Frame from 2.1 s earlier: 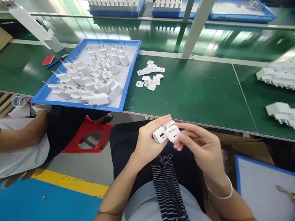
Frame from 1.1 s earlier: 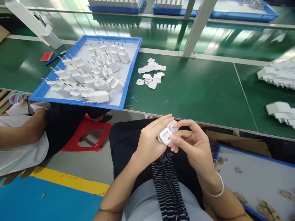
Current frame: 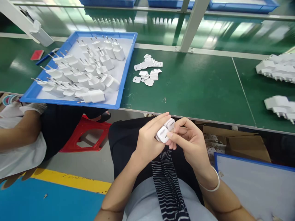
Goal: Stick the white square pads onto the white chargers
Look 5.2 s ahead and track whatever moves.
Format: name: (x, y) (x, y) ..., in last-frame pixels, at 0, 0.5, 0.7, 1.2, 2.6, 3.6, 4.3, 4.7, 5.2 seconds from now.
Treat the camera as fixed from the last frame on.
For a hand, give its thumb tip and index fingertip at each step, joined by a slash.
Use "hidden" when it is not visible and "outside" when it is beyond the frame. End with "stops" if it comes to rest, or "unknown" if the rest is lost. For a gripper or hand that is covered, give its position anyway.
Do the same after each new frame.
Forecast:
pair of white chargers: (165, 130) (164, 130) (162, 130) (166, 134) (167, 135) (165, 138) (77, 47) hidden hidden
white square pad: (163, 134) (160, 133) (157, 133) (160, 137) (160, 138) (159, 141) hidden hidden hidden
left hand: (169, 131)/(172, 119) (168, 132)/(172, 119) (171, 133)/(171, 119) (175, 137)/(176, 123) (175, 137)/(175, 123) (181, 146)/(174, 124) (83, 62)/(84, 48) (82, 56)/(76, 50) (83, 46)/(77, 41)
right hand: (167, 133)/(177, 134) (163, 133)/(171, 131) (166, 134)/(173, 129) (164, 137)/(172, 115) (166, 136)/(171, 117) (171, 141)/(175, 117) (197, 99)/(198, 93) (189, 102)/(191, 96) (189, 100)/(191, 95)

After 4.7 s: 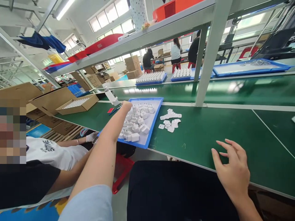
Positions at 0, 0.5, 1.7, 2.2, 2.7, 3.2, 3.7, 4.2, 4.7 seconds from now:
pair of white chargers: outside outside outside outside outside outside (210, 152) (191, 140) (180, 145)
right hand: (214, 149)/(216, 143) (214, 147)/(216, 142) (219, 146)/(218, 135) (263, 150)/(269, 140) outside outside (233, 151)/(195, 138) (185, 148)/(201, 131) (178, 154)/(186, 134)

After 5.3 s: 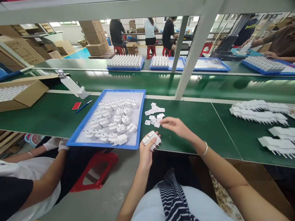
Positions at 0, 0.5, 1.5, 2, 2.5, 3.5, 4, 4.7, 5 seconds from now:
pair of white chargers: (152, 141) (153, 142) (153, 141) (154, 137) (259, 73) (257, 72) (251, 71) (283, 30) (280, 36)
white square pad: hidden hidden (157, 110) (155, 105) (217, 80) (234, 74) (239, 61) (233, 60) (228, 60)
left hand: (156, 137)/(153, 132) (159, 139)/(155, 134) (160, 139)/(156, 135) (158, 136)/(157, 129) (215, 88)/(208, 88) (213, 91)/(244, 76) (226, 95)/(239, 79) (222, 87)/(232, 61) (227, 87)/(234, 63)
right hand: (162, 125)/(158, 123) (151, 111)/(152, 107) (154, 112)/(154, 108) (157, 108)/(156, 104) (215, 87)/(218, 75) (240, 66)/(226, 72) (243, 60)/(242, 70) (231, 62)/(231, 67) (227, 64)/(224, 70)

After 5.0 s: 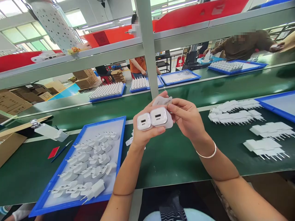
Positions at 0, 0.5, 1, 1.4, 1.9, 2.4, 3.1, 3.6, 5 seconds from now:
pair of white chargers: (153, 119) (150, 116) (156, 121) (157, 121) (158, 123) (158, 123) (155, 123) (160, 127) (156, 121)
white square pad: (165, 101) (178, 99) (163, 114) (163, 115) (164, 117) (164, 117) (162, 119) (167, 126) (162, 119)
white square pad: (158, 101) (152, 98) (154, 104) (155, 105) (156, 106) (157, 106) (158, 107) (164, 111) (163, 107)
left hand: (167, 133)/(167, 108) (165, 121)/(159, 103) (166, 121)/(164, 106) (165, 120)/(166, 106) (167, 124)/(168, 108) (167, 122)/(169, 108) (168, 128)/(169, 112) (167, 132)/(173, 120) (164, 127)/(166, 115)
right hand: (166, 105)/(166, 109) (178, 102)/(181, 92) (166, 118)/(168, 108) (165, 120)/(166, 108) (164, 121)/(167, 105) (163, 119)/(168, 110) (169, 109)/(168, 108) (168, 107)/(165, 107) (169, 108)/(161, 104)

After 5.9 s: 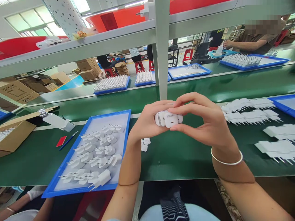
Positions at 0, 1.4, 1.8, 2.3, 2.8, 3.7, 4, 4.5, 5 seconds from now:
pair of white chargers: (168, 118) (171, 119) (171, 119) (172, 119) (176, 119) (176, 122) (174, 123) (173, 121) (175, 118)
white square pad: (179, 118) (179, 118) (180, 118) (181, 118) (185, 117) (185, 120) (184, 123) (183, 121) (183, 114)
left hand: (180, 126)/(183, 115) (188, 131)/(186, 119) (188, 133)/(184, 120) (187, 135)/(184, 120) (191, 137)/(189, 115) (190, 133)/(190, 115) (192, 133)/(193, 115) (189, 132)/(190, 112) (185, 118)/(196, 109)
right hand: (171, 125)/(171, 116) (171, 124)/(169, 115) (171, 124)/(169, 116) (172, 125)/(170, 117) (177, 126)/(174, 110) (175, 129)/(172, 119) (172, 127)/(167, 122) (172, 125)/(167, 121) (182, 114)/(186, 87)

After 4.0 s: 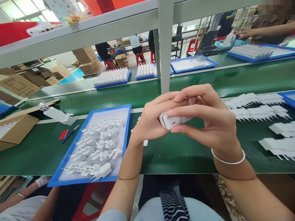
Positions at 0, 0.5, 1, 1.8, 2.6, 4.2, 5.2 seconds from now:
pair of white chargers: (175, 119) (175, 117) (177, 114) (176, 109) (171, 107) (178, 108) hidden
white square pad: (186, 119) (186, 117) (186, 109) (184, 104) (180, 104) (187, 105) hidden
white square pad: (172, 121) (172, 119) (172, 118) (170, 112) (164, 111) (169, 111) hidden
left hand: (195, 131)/(196, 111) (192, 129)/(193, 107) (188, 114)/(200, 104) (184, 109)/(196, 96) (187, 112)/(192, 96) (193, 118)/(195, 94) unknown
right hand: (173, 123)/(168, 118) (173, 121)/(167, 117) (185, 109)/(191, 78) (168, 113)/(172, 80) (172, 110)/(173, 76) (176, 116)/(184, 76) (178, 111)/(168, 110)

